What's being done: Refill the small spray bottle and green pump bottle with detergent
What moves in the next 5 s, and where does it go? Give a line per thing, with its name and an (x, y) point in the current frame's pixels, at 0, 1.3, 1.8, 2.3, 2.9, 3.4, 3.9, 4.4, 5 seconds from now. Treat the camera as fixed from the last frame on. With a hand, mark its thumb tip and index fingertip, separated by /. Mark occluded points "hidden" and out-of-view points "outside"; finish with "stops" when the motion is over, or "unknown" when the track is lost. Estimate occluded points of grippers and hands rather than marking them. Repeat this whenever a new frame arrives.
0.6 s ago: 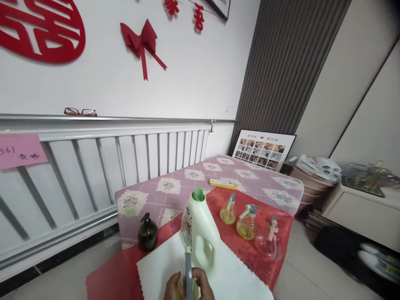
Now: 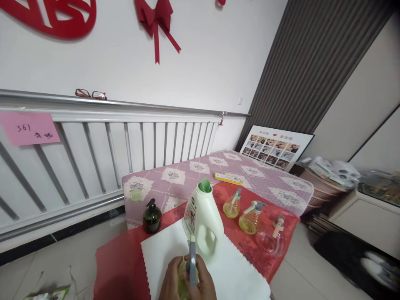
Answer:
gray and green trigger spray head: (193, 262) (193, 263) (192, 262) (190, 263) (189, 264) (189, 270) (193, 271) (192, 269) (197, 276)
left hand: (185, 274)/(181, 258) (190, 281)/(181, 257) unknown
right hand: (185, 266)/(183, 262) (186, 270)/(187, 264) (183, 271)/(188, 261) (186, 269)/(186, 260) (184, 270)/(189, 259) (185, 272)/(189, 256) (185, 275)/(188, 264) (180, 271)/(190, 264) (182, 265)/(185, 259)

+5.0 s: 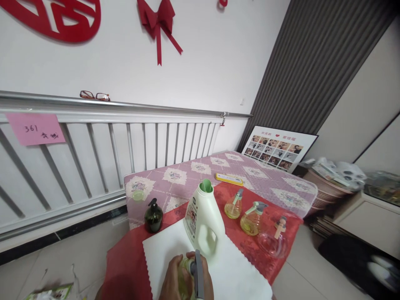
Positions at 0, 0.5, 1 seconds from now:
gray and green trigger spray head: (199, 275) (199, 277) (232, 267)
left hand: (187, 275)/(179, 256) (186, 279)/(180, 257) (187, 299)/(180, 257)
right hand: (184, 264)/(187, 258) (183, 272)/(188, 256) (211, 256)/(211, 251)

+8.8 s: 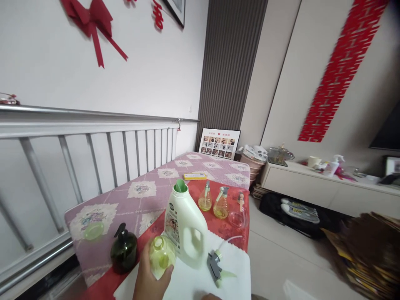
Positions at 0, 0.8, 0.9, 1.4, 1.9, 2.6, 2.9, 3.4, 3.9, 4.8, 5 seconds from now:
small yellow-green spray bottle: (161, 257) (168, 269) (168, 270) (167, 268) (168, 267) (168, 258) (172, 263) stops
large pale green detergent jug: (184, 226) (184, 226) (184, 226) (185, 224) (208, 227) (242, 261) (242, 260) (241, 259) (239, 253) (236, 248) (235, 245)
left hand: (163, 261)/(149, 241) (163, 285)/(159, 246) (161, 285)/(159, 245) (163, 288)/(159, 248) (164, 286)/(159, 246) (165, 274)/(161, 240) (169, 284)/(165, 243) stops

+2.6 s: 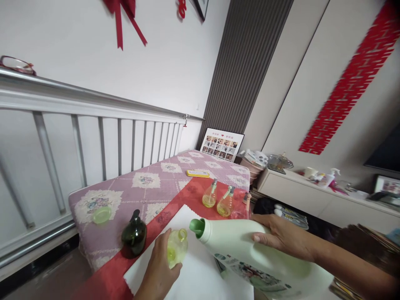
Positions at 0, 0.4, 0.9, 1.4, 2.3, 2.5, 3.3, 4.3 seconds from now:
large pale green detergent jug: (259, 257) (259, 256) (258, 255) (256, 249) (253, 244) (251, 242) (248, 236) (246, 231)
left hand: (174, 263)/(169, 231) (179, 272)/(173, 234) stops

